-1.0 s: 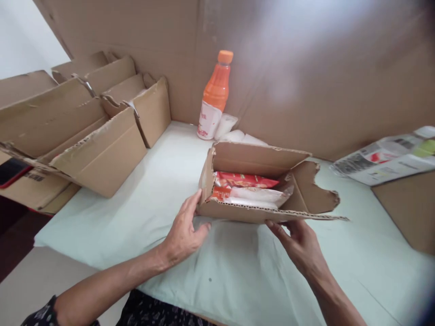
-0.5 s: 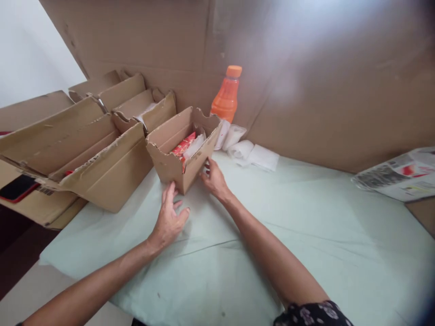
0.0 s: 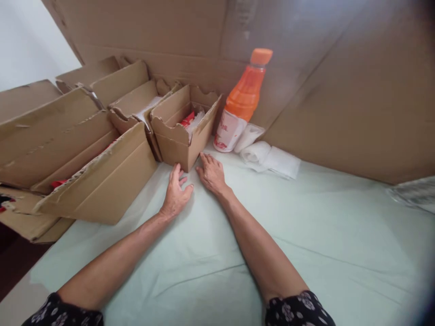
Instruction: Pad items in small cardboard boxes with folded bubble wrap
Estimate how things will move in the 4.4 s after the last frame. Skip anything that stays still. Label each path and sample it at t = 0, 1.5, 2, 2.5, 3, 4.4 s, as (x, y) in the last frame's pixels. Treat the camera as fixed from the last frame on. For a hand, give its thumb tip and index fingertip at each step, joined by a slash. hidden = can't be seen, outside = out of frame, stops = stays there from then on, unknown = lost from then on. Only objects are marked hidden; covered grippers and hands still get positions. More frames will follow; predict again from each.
cardboard box with white carton: hidden hidden (369, 304) (280, 219) (251, 199) (254, 197)
white bubble wrap sheet: (281, 163) (281, 163) (281, 163) (281, 163) (281, 163) (330, 222)
left hand: (189, 184)/(179, 164) (189, 193)/(191, 186) (222, 256)/(230, 229) (230, 234)/(219, 216) (213, 216)/(204, 198) (213, 217)/(202, 205)

